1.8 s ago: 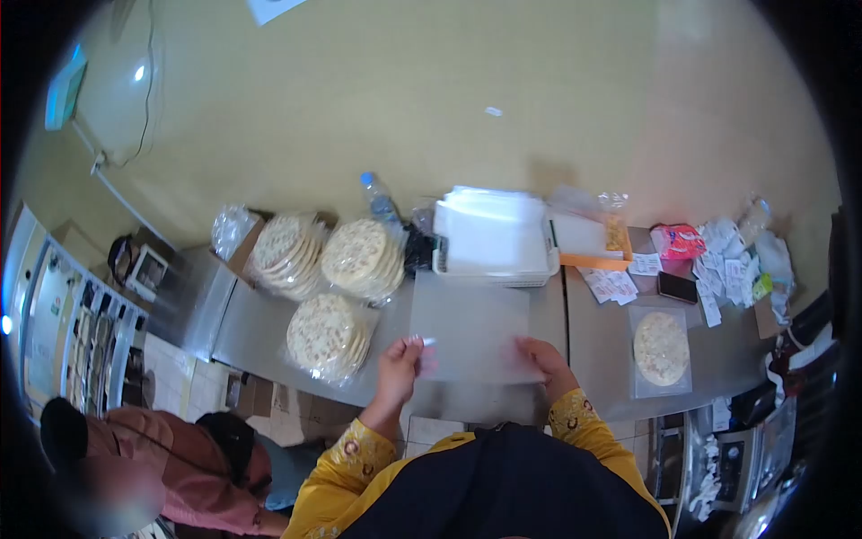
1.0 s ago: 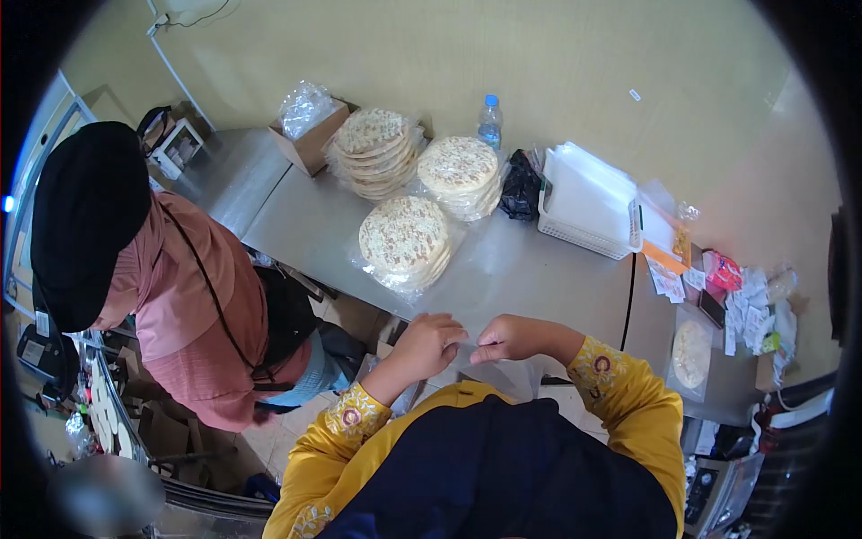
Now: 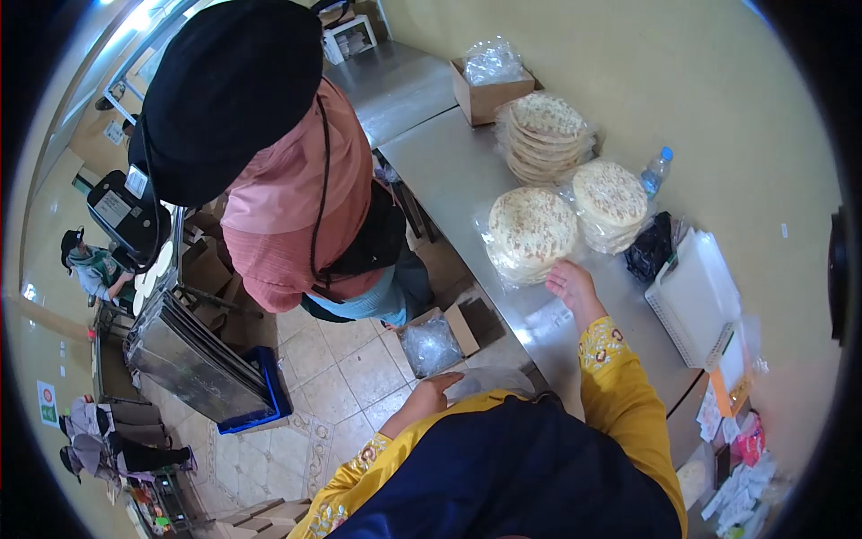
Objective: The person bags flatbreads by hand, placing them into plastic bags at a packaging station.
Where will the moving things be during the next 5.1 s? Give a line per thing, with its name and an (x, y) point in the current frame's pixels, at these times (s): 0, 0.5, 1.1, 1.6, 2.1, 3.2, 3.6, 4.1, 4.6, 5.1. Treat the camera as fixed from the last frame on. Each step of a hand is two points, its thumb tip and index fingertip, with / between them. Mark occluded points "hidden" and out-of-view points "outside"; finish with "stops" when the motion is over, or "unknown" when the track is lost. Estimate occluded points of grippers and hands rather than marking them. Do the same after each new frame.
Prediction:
clear plastic bag: (488, 383) (443, 369) (440, 367) (443, 377) (562, 363) (637, 365) (632, 357) (622, 357) (608, 338) (600, 343)
round wrapped flatbread: (532, 225) (534, 221) hidden hidden hidden hidden hidden hidden (616, 371) (602, 356)
left hand: (441, 398)/(463, 374) (411, 380)/(433, 359) (418, 382)/(421, 355) (414, 392)/(418, 363) (479, 390)/(502, 348) (616, 374)/(648, 368) (617, 376)/(628, 371) (599, 382)/(595, 378) (585, 381)/(581, 375) (580, 398)/(577, 393)
right hand: (558, 259)/(557, 260) (546, 229)/(549, 227) unknown

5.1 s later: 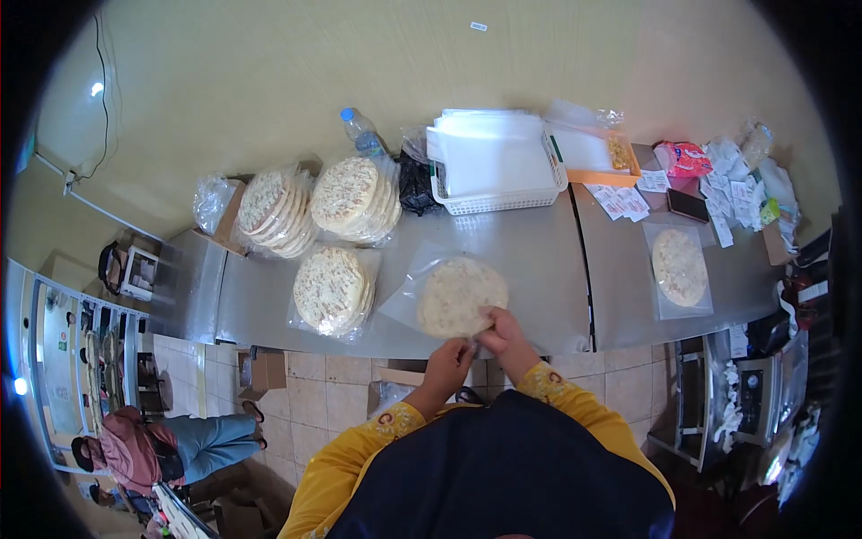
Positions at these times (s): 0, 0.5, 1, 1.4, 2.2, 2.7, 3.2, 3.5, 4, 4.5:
clear plastic bag: (447, 294) (577, 244) (684, 261) (680, 263) (682, 257) (679, 264) stops
round wrapped flatbread: (462, 298) (581, 244) (680, 261) (680, 263) (683, 258) (680, 265) stops
clear plastic bag: hidden hidden hidden (510, 146) (504, 153) (506, 249) (410, 319) (402, 346) (375, 438) (356, 440)
left hand: (473, 350)/(467, 349) (515, 346)/(513, 343) (565, 328)/(564, 326) (512, 225)/(507, 217) (444, 151)/(441, 156) (441, 287)/(446, 290) (397, 347)/(406, 341) (375, 389)/(378, 389) (340, 428)/(333, 421) (342, 443)/(343, 422)
right hand: (481, 307)/(471, 297) (604, 265)/(593, 249) (692, 281)/(684, 283) (717, 300)/(729, 292) (694, 284)/(696, 278) (549, 246)/(528, 263) (465, 330)/(447, 345) (463, 321)/(453, 322) (372, 438)/(380, 421) (352, 421)/(358, 410)

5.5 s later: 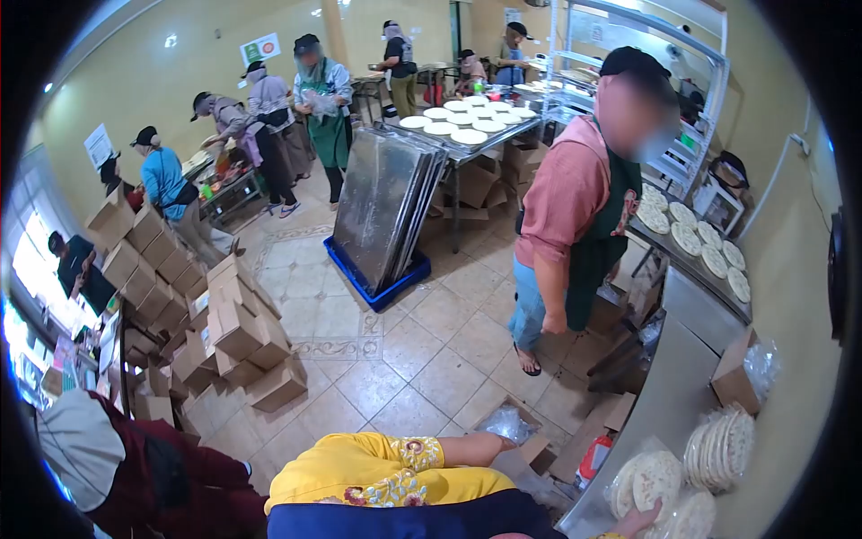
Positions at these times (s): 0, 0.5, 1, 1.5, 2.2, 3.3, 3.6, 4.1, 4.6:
clear plastic bag: (519, 470) (510, 500) outside outside outside outside outside outside outside
round wrapped flatbread: (656, 482) outside outside outside outside outside outside outside outside
left hand: (494, 459)/(515, 446) (476, 486)/(506, 474) (530, 513)/(572, 505) outside outside outside outside outside outside
right hand: (664, 491)/(653, 482) (656, 521)/(645, 510) outside outside outside outside outside outside outside

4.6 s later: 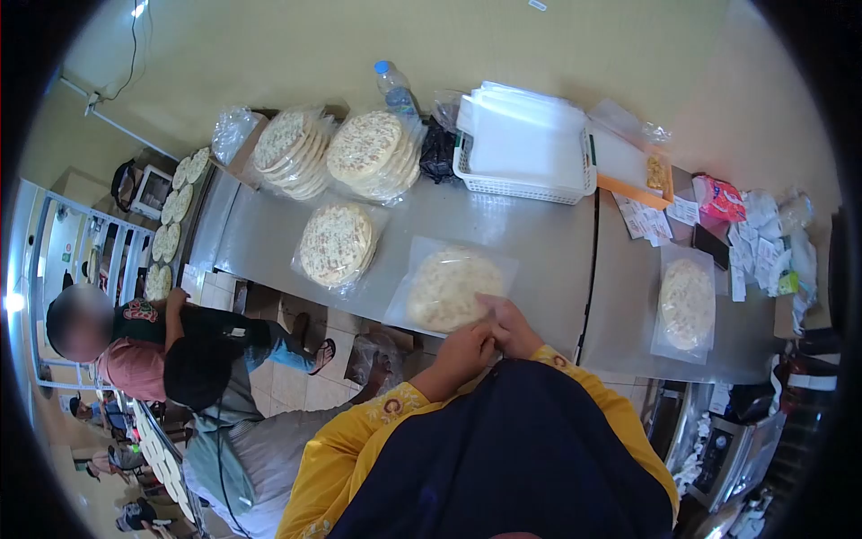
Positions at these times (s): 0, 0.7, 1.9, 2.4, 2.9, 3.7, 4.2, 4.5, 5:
clear plastic bag: (453, 287) (669, 283) hidden hidden hidden hidden hidden hidden (688, 303)
round wrapped flatbread: (454, 290) (670, 283) hidden hidden hidden hidden hidden hidden (689, 304)
clear plastic bag: hidden hidden (486, 158) (486, 158) (486, 158) (410, 277) (387, 376) (361, 368) (312, 365)
left hand: (493, 340)/(489, 338) (501, 356)/(501, 352) (376, 403)/(377, 402) (370, 448)/(370, 445) (368, 441)/(368, 437) (321, 418)/(279, 396) (359, 432)/(345, 387) (335, 401)/(337, 394) (290, 389)/(295, 383)
right hand: (500, 310)/(476, 302) (690, 313)/(687, 297) (530, 146)/(533, 127) (464, 179)/(464, 170) (451, 183)/(450, 177) (411, 287)/(414, 281) (368, 374)/(369, 376) (322, 355)/(334, 365) (327, 353)/(328, 350)

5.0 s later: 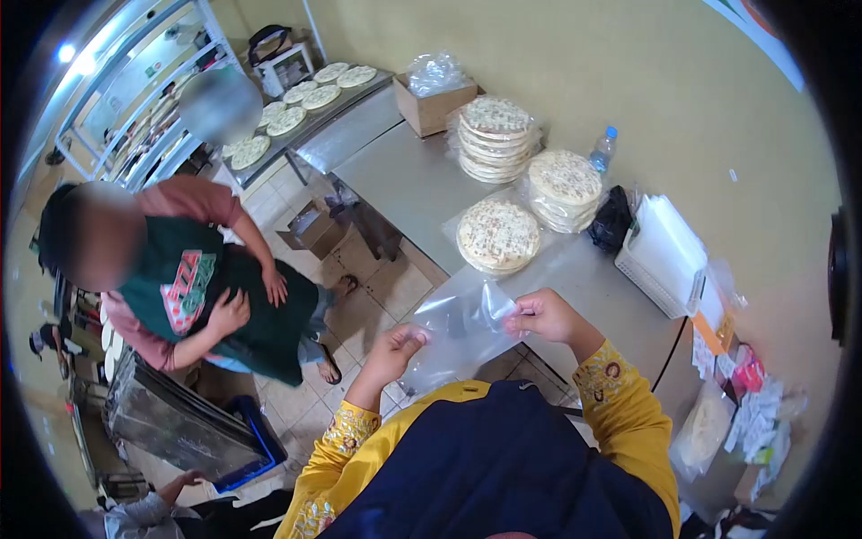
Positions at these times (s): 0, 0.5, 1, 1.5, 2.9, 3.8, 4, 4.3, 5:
clear plastic bag: (461, 327) (491, 351) (529, 358) (499, 352) (401, 287) (618, 303) (634, 315) (643, 322) (636, 315)
round wrapped flatbread: (497, 233) (497, 233) (497, 233) (497, 233) (544, 273) hidden hidden hidden hidden
left hand: (422, 338)/(427, 335) (462, 324)/(466, 314) (484, 338)/(500, 332) (451, 352)/(482, 342) (342, 337)/(352, 300) (590, 324)/(612, 301) (609, 337)/(629, 315) (617, 342)/(637, 328) (619, 336)/(633, 318)
right hand: (510, 325)/(506, 323) (479, 345)/(494, 336) (521, 328)/(533, 330) (544, 346)/(541, 342) (585, 277)/(568, 259) unknown

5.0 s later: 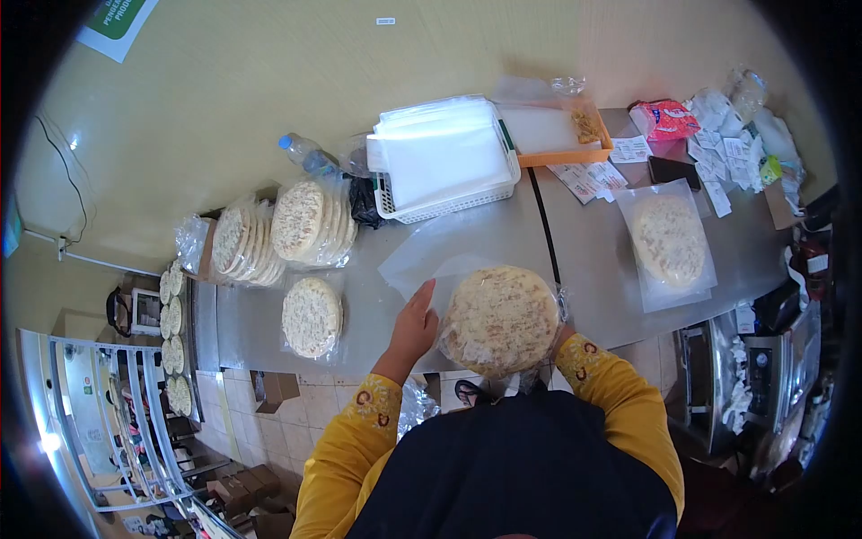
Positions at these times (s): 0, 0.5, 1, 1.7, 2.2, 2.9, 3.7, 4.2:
clear plastic bag: (440, 267) (438, 266) (429, 265) (434, 274) (442, 283) (439, 326) (663, 255) (676, 247)
round wrapped flatbread: hidden hidden hidden hidden (460, 278) (441, 331) (663, 256) (676, 247)
left hand: (435, 313)/(432, 282) (440, 308)/(439, 287) (419, 310)/(427, 287) (446, 320)/(441, 323) (474, 324)/(467, 328) (469, 377)/(463, 376) (454, 365)/(452, 366) (459, 369)/(458, 366)

